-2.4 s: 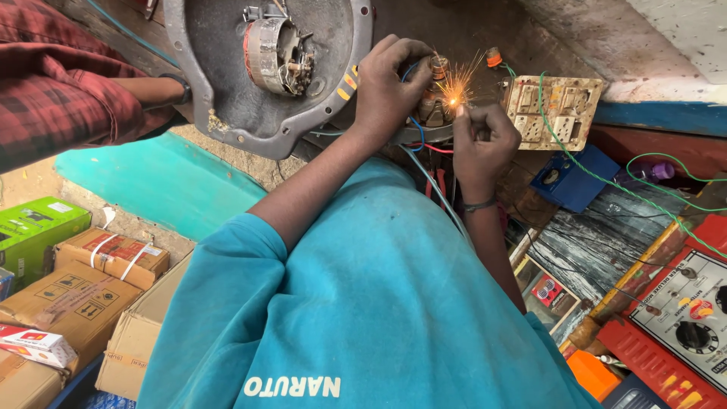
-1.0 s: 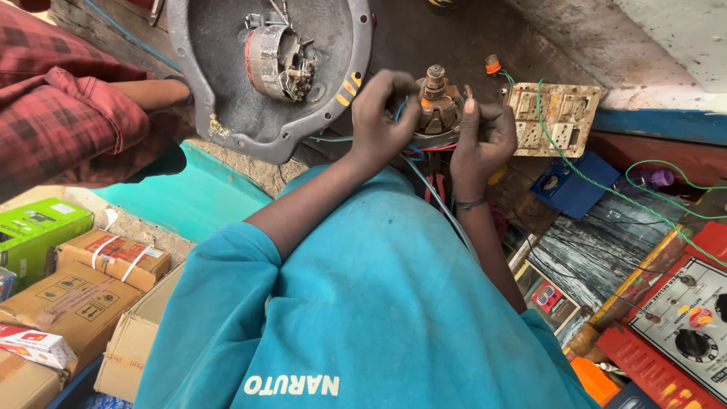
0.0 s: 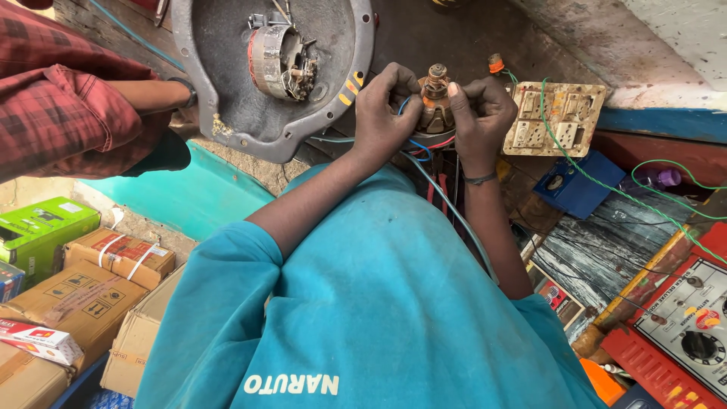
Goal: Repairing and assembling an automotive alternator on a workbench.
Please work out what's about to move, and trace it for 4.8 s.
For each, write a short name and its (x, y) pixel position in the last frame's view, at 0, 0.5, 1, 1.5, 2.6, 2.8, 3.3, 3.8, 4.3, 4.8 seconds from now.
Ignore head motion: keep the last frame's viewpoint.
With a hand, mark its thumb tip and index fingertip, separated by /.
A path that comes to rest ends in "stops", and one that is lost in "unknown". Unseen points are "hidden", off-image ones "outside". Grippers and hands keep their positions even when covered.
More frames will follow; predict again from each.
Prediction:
right hand: (453, 86)/(459, 101) (455, 83)/(463, 99) (460, 76)/(464, 92) (462, 75)/(468, 95) (462, 89)/(475, 109) (460, 89)/(474, 110) (458, 80)/(465, 96) (457, 78)/(467, 98) (472, 101)/(483, 124) (459, 112)/(471, 128)

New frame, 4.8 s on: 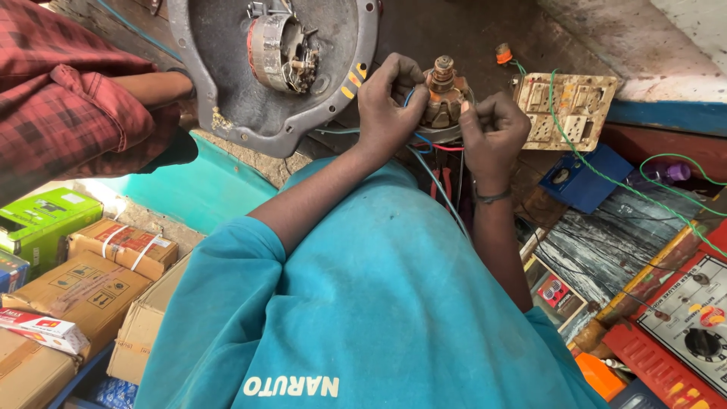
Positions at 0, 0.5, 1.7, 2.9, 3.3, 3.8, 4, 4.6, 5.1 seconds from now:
blue test wire: (409, 98) (408, 97) (407, 98) (419, 135) (413, 145) (415, 150) (418, 149) (418, 147) (420, 153)
left hand: (423, 83)/(415, 79) (422, 82)/(414, 80) (421, 82)/(412, 83) (413, 78)/(402, 78) (407, 93)/(402, 91) (414, 102)/(414, 97) (418, 103)/(418, 92) (422, 99)/(420, 77) (422, 104)/(419, 91)
right hand: (466, 107)/(478, 124) (467, 106)/(477, 120) (464, 107)/(475, 121) (461, 78)/(471, 90) (457, 75)/(467, 87) (457, 75)/(466, 88) (458, 74)/(467, 87) (457, 75)/(467, 88) (461, 71)/(470, 85)

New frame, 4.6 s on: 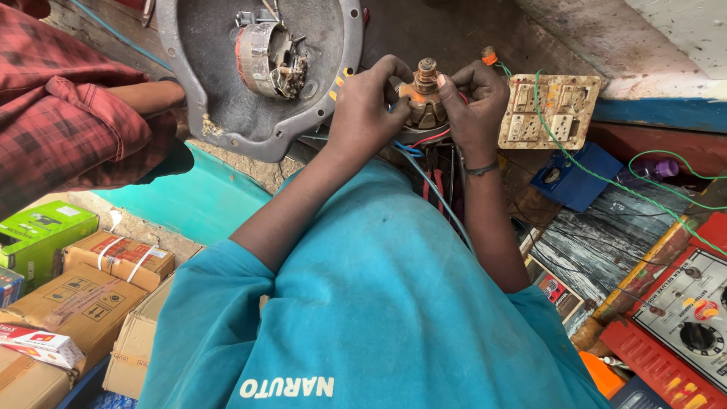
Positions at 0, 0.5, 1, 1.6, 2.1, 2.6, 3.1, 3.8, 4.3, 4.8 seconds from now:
blue test wire: (404, 148) (406, 154) (404, 149) (413, 132) stops
left hand: (407, 100)/(404, 78) (407, 105)/(403, 92) (403, 99)/(402, 83) (418, 74)/(406, 64) (412, 81)/(401, 75) (413, 80)/(402, 77) (412, 81)/(401, 75) stops

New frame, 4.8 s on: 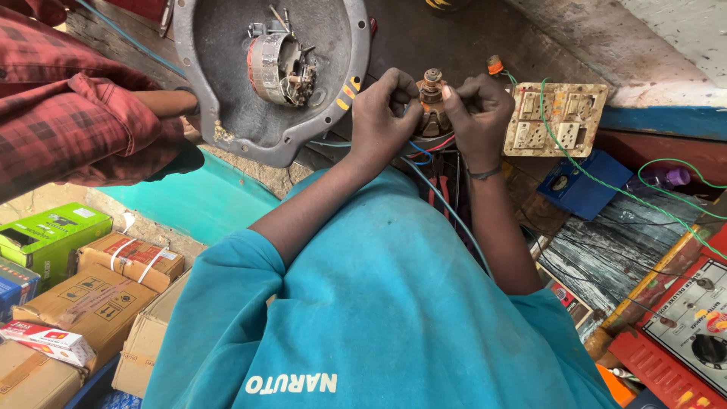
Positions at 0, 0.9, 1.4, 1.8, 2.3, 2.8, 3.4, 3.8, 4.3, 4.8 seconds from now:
blue test wire: (418, 148) (419, 148) (421, 148) (419, 147) (419, 148) (395, 167) (380, 224) (384, 250) (397, 285) (389, 298)
red test wire: (443, 142) (445, 142) (445, 142) (445, 141) (446, 144) (435, 174) (436, 216) (438, 237) (440, 265) (432, 280)
left hand: (418, 98)/(409, 93) (418, 98)/(410, 95) (417, 96)/(410, 91) (416, 97)/(409, 92) (417, 97)/(409, 92) (387, 127)/(376, 124) (343, 190)/(358, 193) (351, 214)/(360, 226) (358, 268)/(373, 270) (349, 273)/(358, 282)
right hand: (446, 88)/(457, 103) (449, 85)/(462, 102) (453, 85)/(466, 101) (454, 88)/(468, 104) (452, 96)/(472, 112) (473, 157)/(469, 155) (499, 195)/(487, 201) (493, 217)/(481, 222) (494, 266)/(482, 267) (448, 286)/(451, 289)

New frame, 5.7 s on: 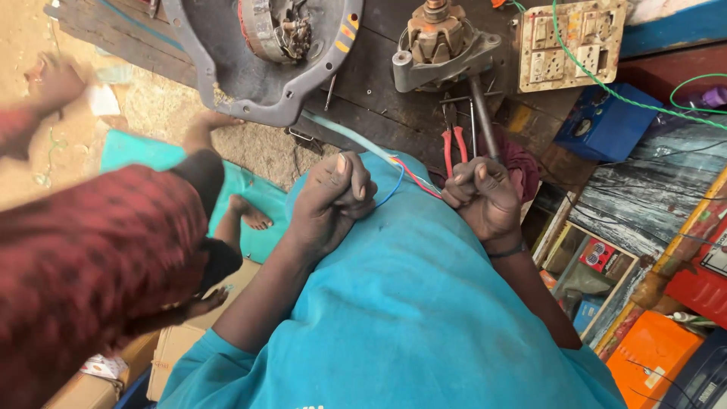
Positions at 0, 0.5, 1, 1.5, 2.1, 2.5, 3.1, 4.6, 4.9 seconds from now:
blue test wire: (391, 191) (391, 167) (389, 146) (374, 132) (380, 114) (389, 85) (384, 30) stops
red test wire: (423, 185) (425, 163) (429, 157) (436, 139) (434, 137) (447, 70) (434, 59) (438, 63) (442, 60)
left hand: (339, 158)/(354, 191) (337, 123)/(369, 150) (319, 91)/(359, 107) (322, 73)/(343, 78) (364, 35)/(373, 24) (394, 22)/(388, 3) (406, 9)/(398, 14) (409, 3)/(402, 8) (409, 4)/(401, 8)
right hand: (485, 170)/(463, 183) (517, 148)/(460, 130) (481, 134)/(469, 126) (490, 123)/(475, 129) (494, 105)/(450, 98) (463, 35)/(466, 18) (443, 12)/(450, 18) (443, 7)/(448, 8) (445, 14)/(448, 13)

